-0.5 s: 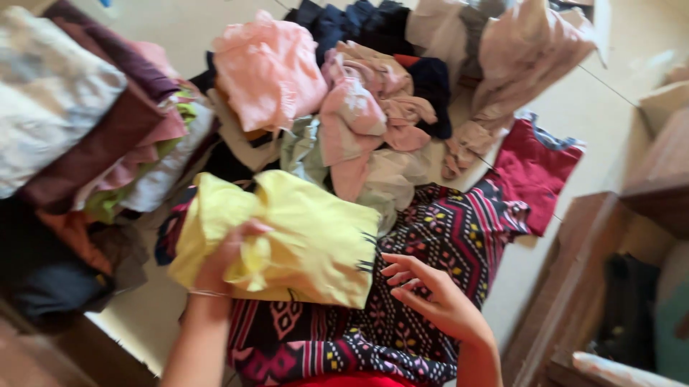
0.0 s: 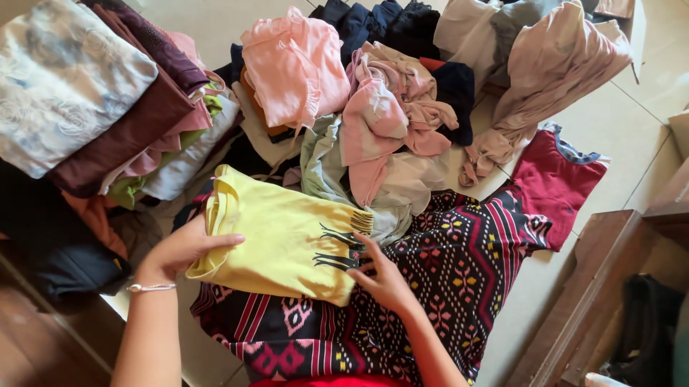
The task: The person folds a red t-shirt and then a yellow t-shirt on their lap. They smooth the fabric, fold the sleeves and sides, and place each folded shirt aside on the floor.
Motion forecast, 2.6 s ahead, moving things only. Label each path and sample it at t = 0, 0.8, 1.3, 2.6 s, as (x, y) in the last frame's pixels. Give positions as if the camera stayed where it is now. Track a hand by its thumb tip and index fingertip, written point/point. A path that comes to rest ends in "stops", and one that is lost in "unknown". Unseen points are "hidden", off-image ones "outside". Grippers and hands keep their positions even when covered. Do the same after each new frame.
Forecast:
yellow t-shirt: (282, 236) (279, 237) (280, 238) (265, 247)
left hand: (245, 239)/(239, 207) (205, 241)/(186, 207) (229, 203)/(201, 187) (191, 221)/(209, 204)
right hand: (348, 272)/(354, 231) (343, 285)/(359, 227) (359, 223)/(370, 199) (247, 377)/(198, 382)

